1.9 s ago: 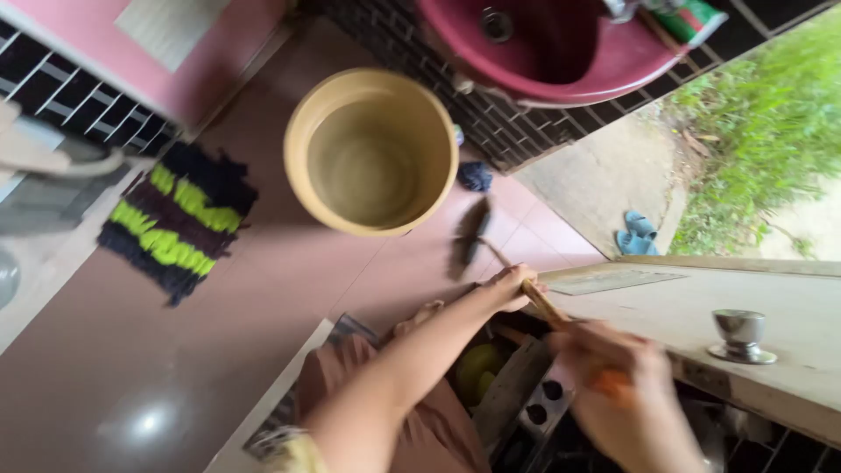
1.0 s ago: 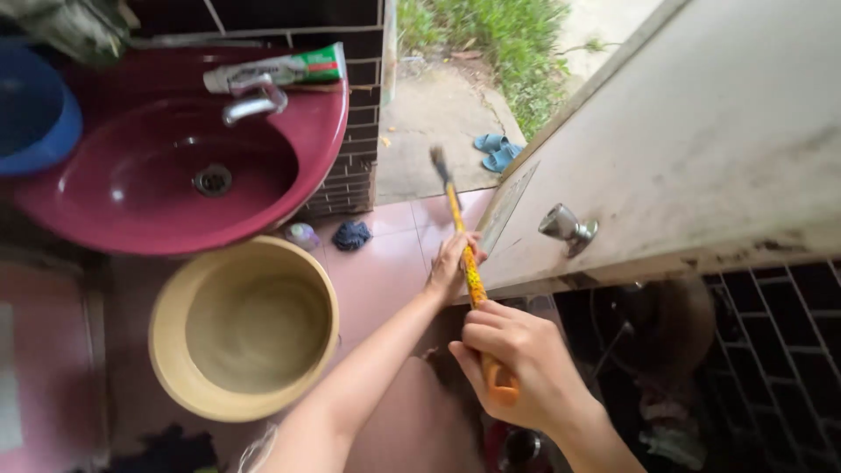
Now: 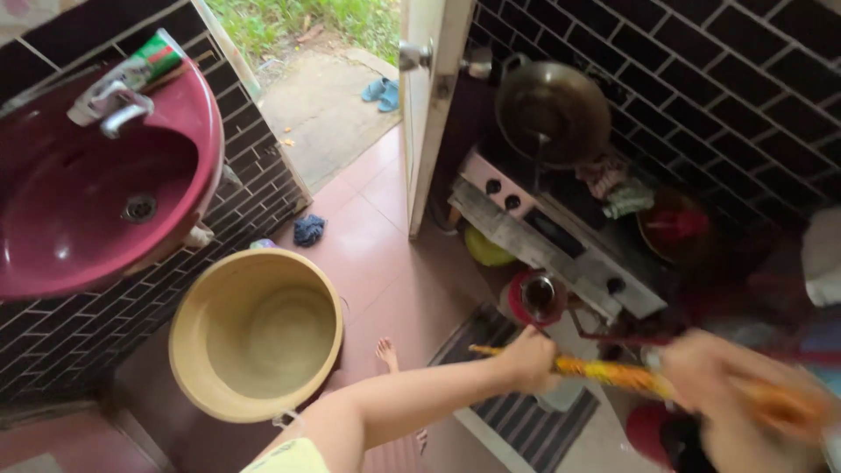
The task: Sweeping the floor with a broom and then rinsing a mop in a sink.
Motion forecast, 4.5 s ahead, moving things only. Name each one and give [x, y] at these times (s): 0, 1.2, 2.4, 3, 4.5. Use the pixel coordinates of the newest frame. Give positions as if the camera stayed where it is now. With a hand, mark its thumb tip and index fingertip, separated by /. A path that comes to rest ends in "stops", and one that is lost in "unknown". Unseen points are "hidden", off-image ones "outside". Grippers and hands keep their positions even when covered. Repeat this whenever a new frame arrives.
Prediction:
broom with yellow leopard-print handle: [559, 364] [555, 315] [421, 202] [429, 281] [566, 385]
left hand: [557, 378]/[556, 363] [548, 330]/[549, 319] [429, 223]/[429, 210] [426, 294]/[420, 287] [568, 382]/[544, 378]
right hand: [669, 430]/[672, 455] [676, 317]/[671, 344] [454, 257]/[448, 253] [487, 358]/[486, 366] outside

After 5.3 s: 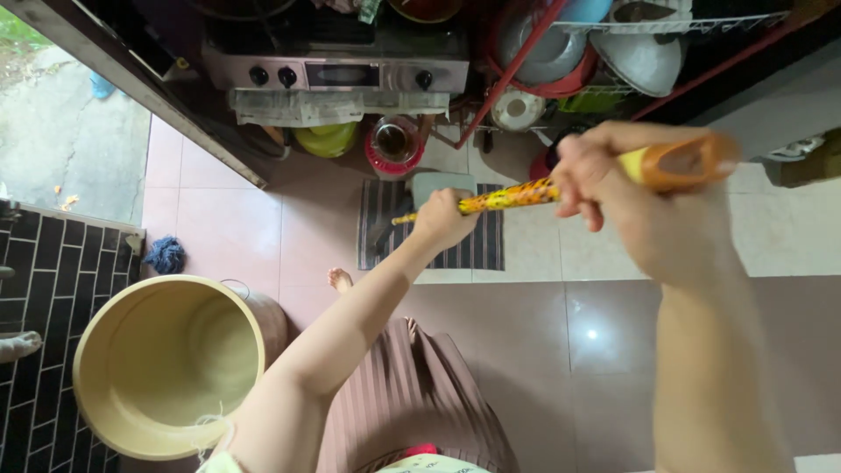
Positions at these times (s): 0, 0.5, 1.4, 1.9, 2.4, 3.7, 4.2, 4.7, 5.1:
broom with yellow leopard-print handle: [467, 205] [449, 241] [401, 262] [385, 239] [349, 270] [271, 253] [551, 308] [569, 298] [572, 308]
left hand: [478, 208]/[473, 201] [461, 238]/[457, 239] [418, 268]/[416, 263] [397, 242]/[398, 234] [368, 277]/[372, 266] [300, 264]/[299, 253] [565, 330]/[545, 311] [571, 308]/[556, 300] [573, 313]/[562, 300]
right hand: [571, 155]/[565, 182] [524, 286]/[515, 304] [481, 283]/[474, 301] [449, 279]/[453, 287] [391, 279]/[396, 297] [393, 258]/[407, 284] unknown

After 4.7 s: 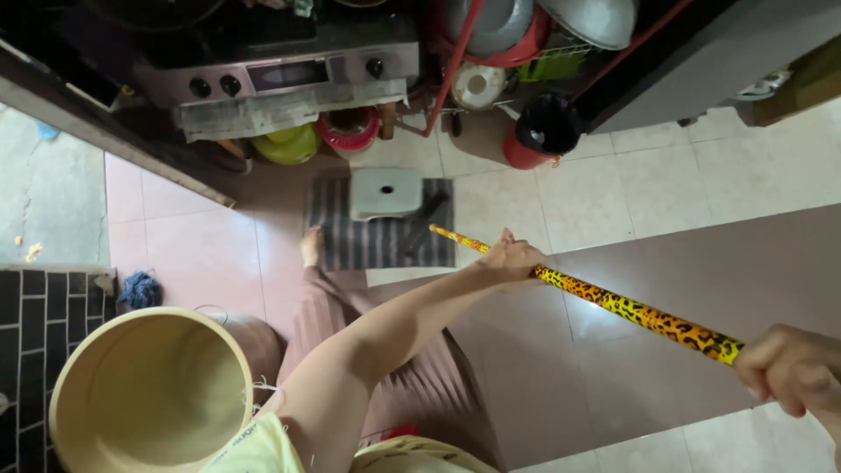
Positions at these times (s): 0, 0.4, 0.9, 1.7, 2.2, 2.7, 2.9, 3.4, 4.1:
broom with yellow leopard-print handle: [541, 273] [546, 284] [465, 229] [447, 270] [493, 228] [532, 306] [544, 271] [532, 289] [528, 307]
left hand: [546, 286]/[531, 280] [548, 292]/[537, 280] [469, 233]/[469, 219] [443, 269]/[443, 265] [488, 228]/[487, 220] [519, 314]/[520, 309] [531, 275]/[532, 272] [516, 291]/[514, 288] [537, 318]/[532, 311]
right hand: outside [809, 410]/[792, 428] [544, 302]/[534, 307] [489, 334]/[481, 348] [544, 284]/[529, 294] [616, 375]/[598, 380] [625, 347]/[605, 356] [653, 387]/[626, 398] [650, 353]/[625, 376]

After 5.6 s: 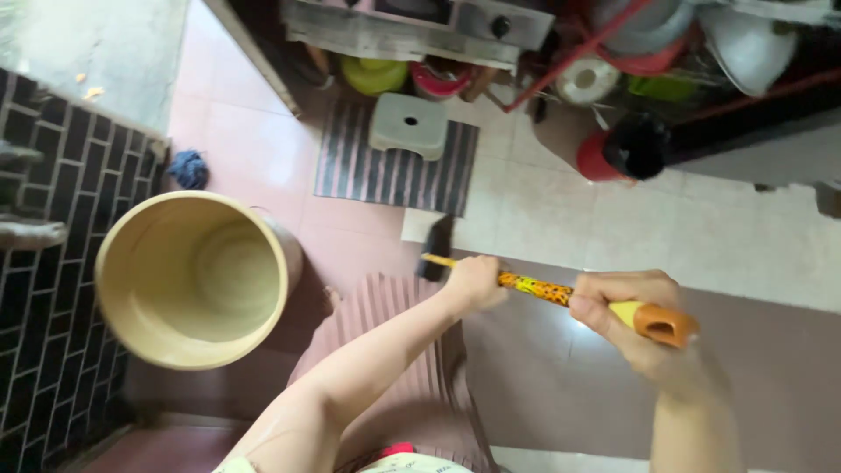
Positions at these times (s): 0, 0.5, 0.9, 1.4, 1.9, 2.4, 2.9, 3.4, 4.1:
broom with yellow leopard-print handle: [503, 279] [313, 284] [245, 209] [250, 153] [256, 129] [262, 127] [265, 120] [429, 152] [739, 434]
left hand: [503, 290]/[505, 277] [346, 257]/[344, 272] [283, 202]/[270, 185] [298, 150]/[284, 150] [301, 131]/[292, 137] [311, 123]/[296, 139] [299, 125]/[281, 128] [423, 177]/[414, 175] [680, 394]/[696, 391]
right hand: [574, 305]/[595, 329] [321, 334]/[354, 333] [242, 278]/[248, 283] [225, 183]/[233, 190] [244, 144]/[255, 154] [276, 115]/[285, 138] [324, 93]/[333, 132] [460, 85]/[452, 95] [823, 467]/outside

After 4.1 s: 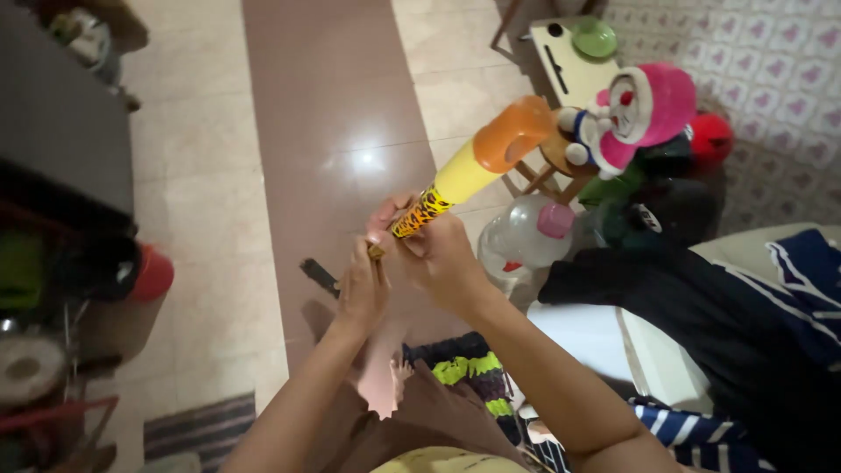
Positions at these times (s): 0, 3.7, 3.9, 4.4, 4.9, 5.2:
broom with yellow leopard-print handle: [388, 239] outside outside outside outside outside
left hand: [381, 254]/[371, 243] [644, 249]/[675, 215] [645, 245]/[676, 211] [645, 244]/[674, 211] [651, 236]/[679, 201] [648, 232]/[679, 199]
right hand: [377, 236]/[384, 221] outside unknown

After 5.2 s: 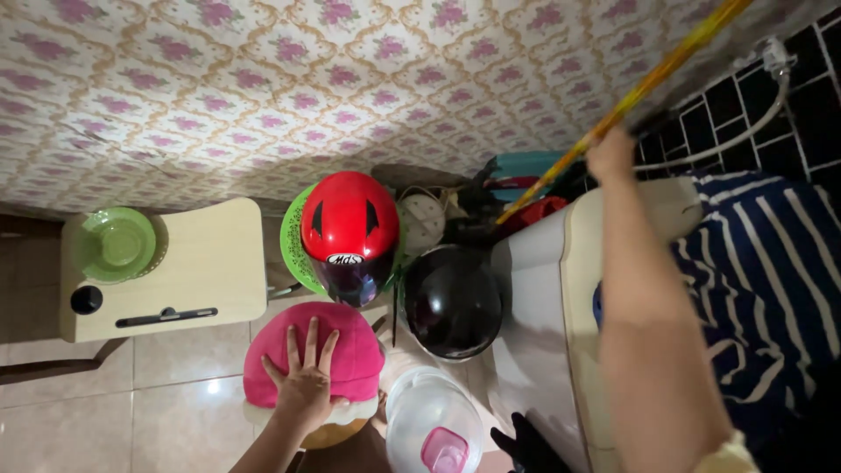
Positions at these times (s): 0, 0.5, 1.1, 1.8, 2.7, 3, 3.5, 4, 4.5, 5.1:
broom with yellow leopard-print handle: [611, 121] [609, 104] [694, 285] hidden hidden hidden hidden hidden hidden hidden
left hand: [349, 401]/[334, 329] [344, 399]/[333, 321] [382, 406]/[369, 327] outside outside outside outside outside outside outside
right hand: [588, 133]/[608, 117] [608, 90]/[631, 76] [459, 189]/[511, 158] outside outside outside outside outside outside outside

